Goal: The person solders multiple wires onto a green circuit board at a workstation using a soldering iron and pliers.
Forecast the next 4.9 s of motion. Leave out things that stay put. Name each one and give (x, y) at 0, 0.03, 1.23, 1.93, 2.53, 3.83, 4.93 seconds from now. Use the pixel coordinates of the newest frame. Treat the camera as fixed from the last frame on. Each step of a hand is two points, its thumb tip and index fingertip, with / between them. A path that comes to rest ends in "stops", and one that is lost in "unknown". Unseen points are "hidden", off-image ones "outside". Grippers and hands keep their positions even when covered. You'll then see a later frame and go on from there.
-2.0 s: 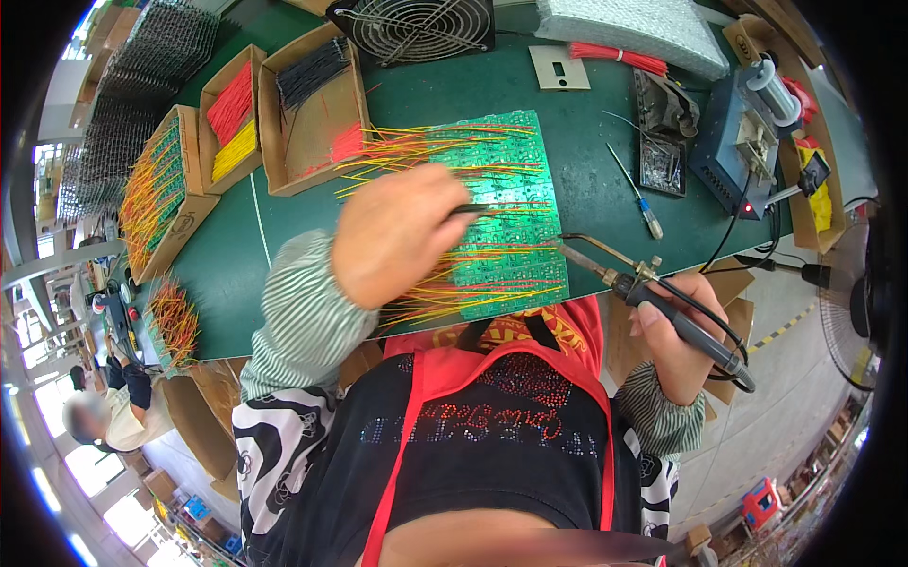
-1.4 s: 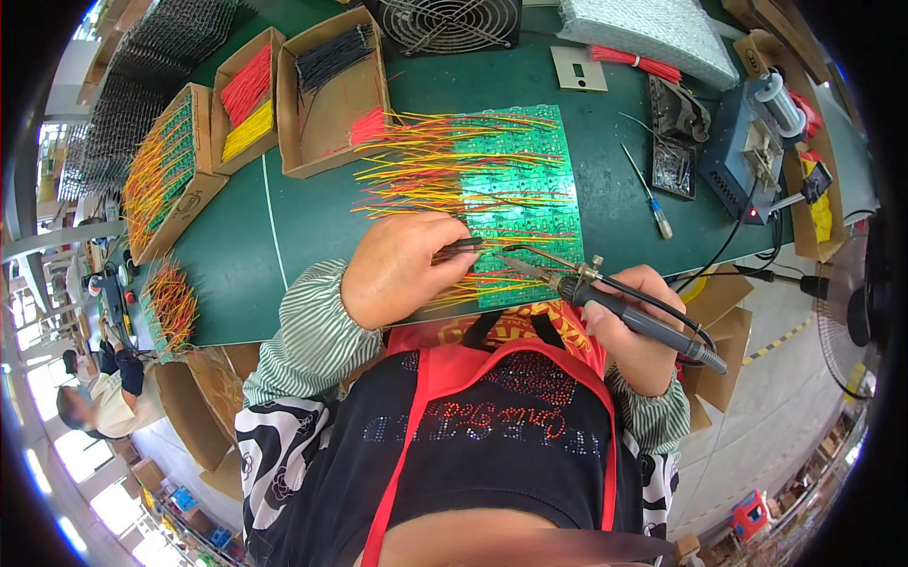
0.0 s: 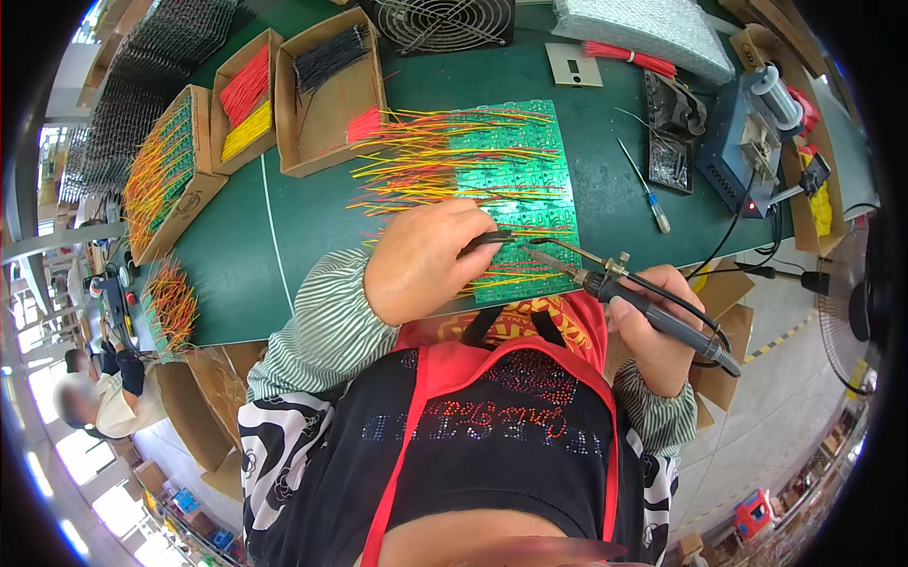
soldering iron with grey handle: (645, 309) (645, 309) (655, 308) (654, 302) (666, 307) (682, 313) (622, 347)
bunch of short black wires: (485, 240) (485, 239) (473, 215) (518, 234) (492, 228) (546, 229) (455, 277)
left hand: (493, 250)/(483, 237) (495, 249)/(484, 236) (480, 223)/(469, 211) (521, 246)/(512, 233) (496, 234)/(493, 220) (549, 242)/(536, 229) (470, 284)/(460, 269)
right hand: (613, 304)/(624, 289) (613, 304)/(623, 288) (628, 308)/(640, 292) (629, 304)/(642, 287) (643, 307)/(655, 292) (661, 312)/(671, 299) (595, 348)/(608, 330)

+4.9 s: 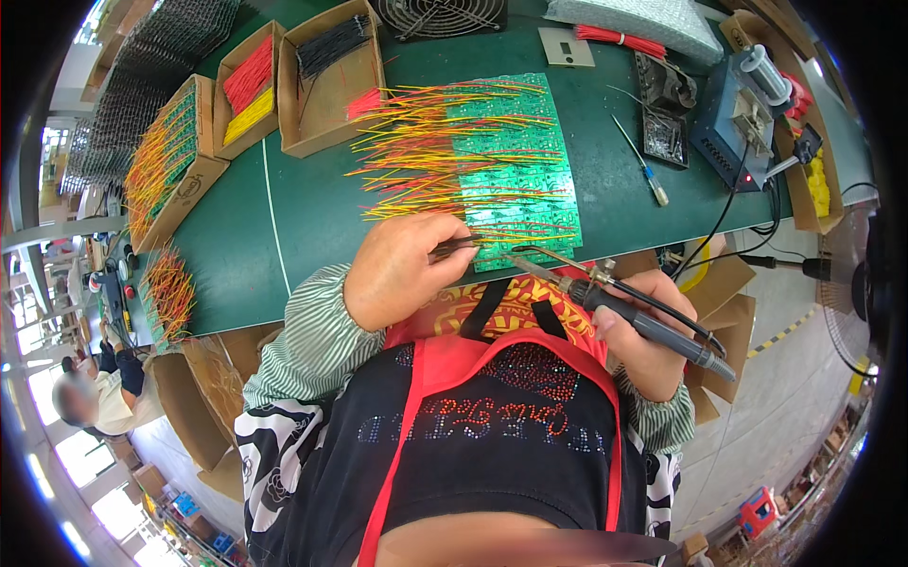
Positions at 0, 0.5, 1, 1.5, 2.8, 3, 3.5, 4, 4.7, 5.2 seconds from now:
soldering iron with grey handle: (627, 312) (615, 301) (629, 306) (646, 311) (660, 309) (663, 308) (657, 304) (657, 304) (675, 309) (680, 307)
bunch of short black wires: (453, 247) (455, 248) (458, 249) (493, 242) (505, 232) (521, 243) (521, 239) (521, 237) (487, 201) (552, 232)
left hand: (468, 254)/(457, 239) (470, 257)/(461, 244) (462, 252)/(457, 241) (496, 253)/(487, 242) (499, 239)/(491, 226) (525, 250)/(516, 238) (527, 249)/(517, 236) (525, 248)/(516, 237) (486, 204)/(476, 195) (552, 243)/(541, 233)
right hand: (599, 313)/(611, 295) (583, 303)/(595, 283) (602, 307)/(613, 291) (618, 310)/(629, 293) (638, 313)/(647, 294) (641, 313)/(651, 295) (633, 305)/(641, 288) (635, 305)/(643, 286) (653, 308)/(663, 293) (661, 305)/(669, 290)

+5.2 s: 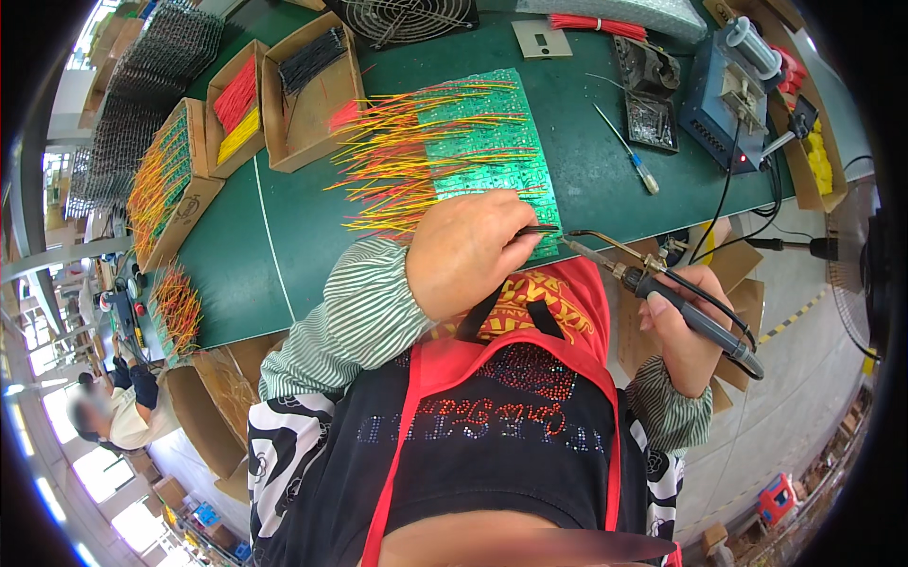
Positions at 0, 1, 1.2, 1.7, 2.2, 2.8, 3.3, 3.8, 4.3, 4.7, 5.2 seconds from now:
soldering iron with grey handle: (672, 301) (681, 293) (685, 270) (678, 230) (694, 224) (694, 254) (694, 267) (696, 246) (676, 184) (643, 152) (624, 140)
bunch of short black wires: (532, 230) (528, 236) (388, 203) (318, 66) hidden hidden hidden hidden hidden hidden hidden
bunch of short red wires: hidden hidden hidden hidden hidden (336, 118) (357, 98) (334, 84) (330, 91) (327, 96) (319, 92)
left hand: (533, 241)/(521, 231) (521, 245)/(514, 233) (397, 210)/(393, 199) (312, 76)/(308, 70) (318, 119)/(315, 120) (337, 109)/(331, 113) (350, 101)/(338, 100) (326, 91)/(321, 90) (322, 100)/(321, 101) (333, 101)/(335, 101) (326, 97)/(327, 95)
right hand: (652, 299)/(660, 283) (662, 287)/(670, 273) (666, 266)/(674, 252) (667, 228)/(675, 215) (657, 201)/(661, 191) (662, 241)/(661, 225) (662, 248)/(671, 236) (676, 235)/(687, 221) (658, 177)/(666, 162) (623, 154)/(633, 135) (600, 145)/(609, 127)

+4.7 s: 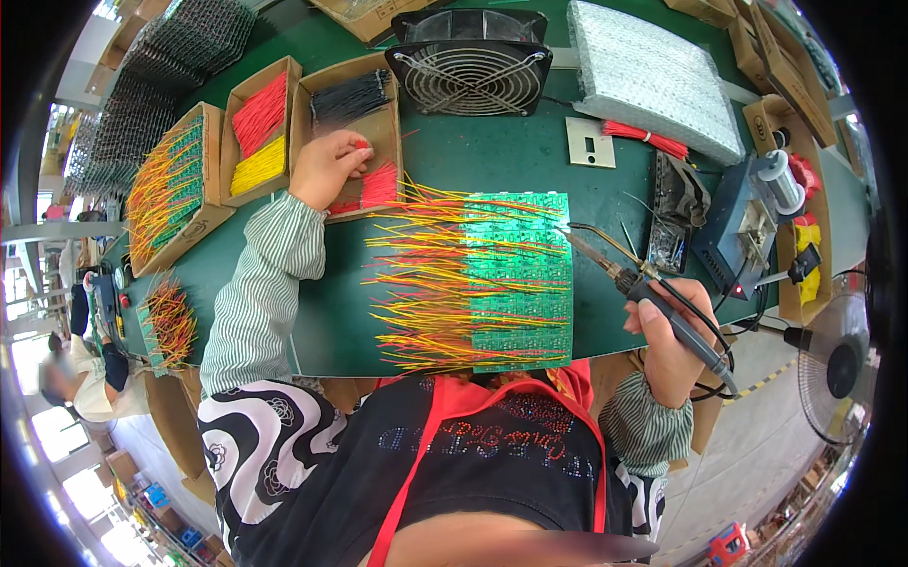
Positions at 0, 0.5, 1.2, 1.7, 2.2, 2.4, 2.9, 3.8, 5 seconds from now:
soldering iron with grey handle: (660, 306) (647, 294) (612, 287) (608, 282) (603, 279) (604, 277) (631, 287) (639, 286) (654, 291)
bunch of short red wires: (359, 145) (353, 141) (461, 223) (453, 223) (452, 223) (453, 223) (475, 215) (483, 222) (522, 220)
left hand: (365, 152)/(367, 151) (361, 150)/(361, 145) (466, 229)/(462, 221) (466, 229)/(456, 226) (465, 228)/(457, 223) (468, 230)/(455, 227) (476, 222)/(465, 214) (488, 226)/(480, 220) (519, 226)/(509, 218)
right hand: (643, 306)/(656, 286) (627, 295)/(639, 276) (585, 286)/(598, 269) (579, 283)/(590, 267) (571, 277)/(582, 263) (575, 278)/(586, 262) (605, 285)/(616, 271) (610, 284)/(623, 270) (630, 283)/(640, 272)

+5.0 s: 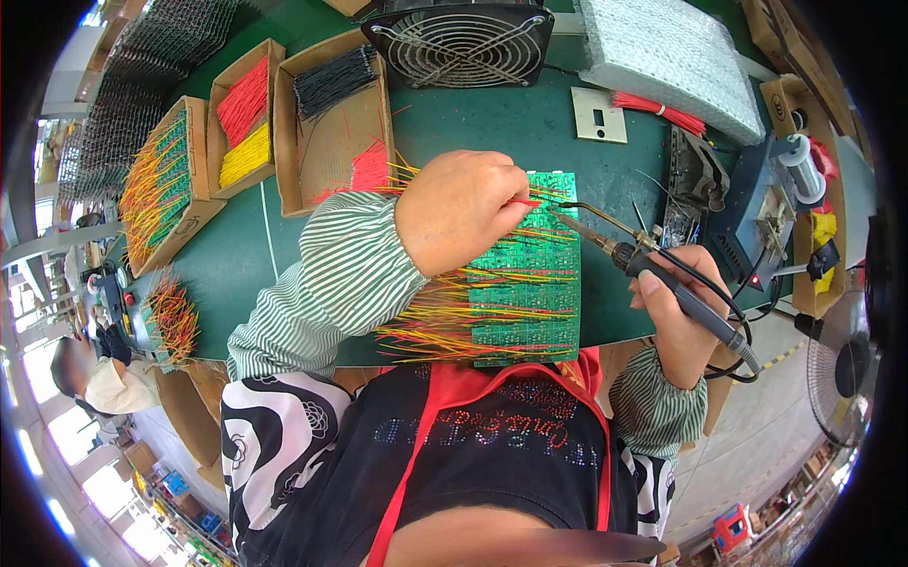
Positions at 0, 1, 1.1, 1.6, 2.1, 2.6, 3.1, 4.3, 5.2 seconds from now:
soldering iron with grey handle: (668, 285) (674, 288) (674, 287) (675, 286) (677, 314) (614, 327) (609, 316) (640, 324) (652, 322)
bunch of short red wires: (525, 203) (553, 201) (554, 202) (552, 197) (545, 191) (454, 249) (455, 246) (494, 249) (528, 245)
left hand: (522, 209)/(511, 201) (551, 207)/(537, 199) (552, 207)/(537, 199) (552, 208)/(537, 200) (539, 201)/(527, 192) (468, 255)/(454, 251) (466, 254)/(455, 247) (491, 255)/(480, 248) (520, 251)/(511, 243)
right hand: (642, 275)/(653, 263) (652, 276)/(662, 264) (653, 278)/(663, 265) (655, 275)/(663, 263) (655, 307)/(668, 293) (584, 321)/(599, 305) (581, 315)/(595, 297) (609, 319)/(623, 303) (623, 318)/(637, 304)

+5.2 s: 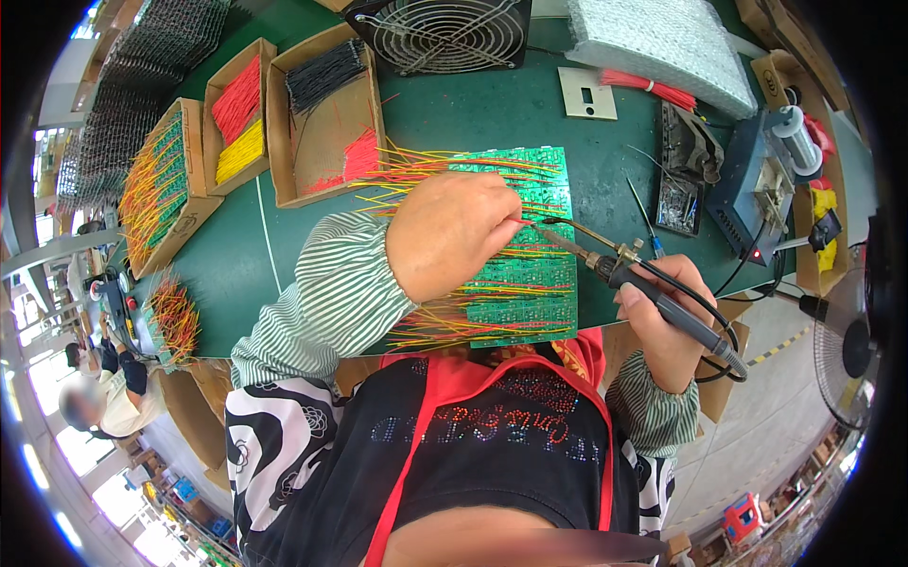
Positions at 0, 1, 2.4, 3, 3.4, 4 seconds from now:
soldering iron with grey handle: (653, 295) (670, 306) (678, 319) (612, 336) (603, 328) (628, 340)
bunch of short red wires: (519, 221) (506, 203) (534, 205) (449, 260) stops
left hand: (512, 227)/(502, 221) (497, 212)/(490, 205) (533, 220)/(519, 211) (459, 269)/(450, 261) stops
right hand: (622, 292)/(636, 277) (647, 301)/(659, 284) (658, 316)/(671, 300) (583, 336)/(598, 320) (573, 328)/(587, 311) (599, 337)/(616, 321)

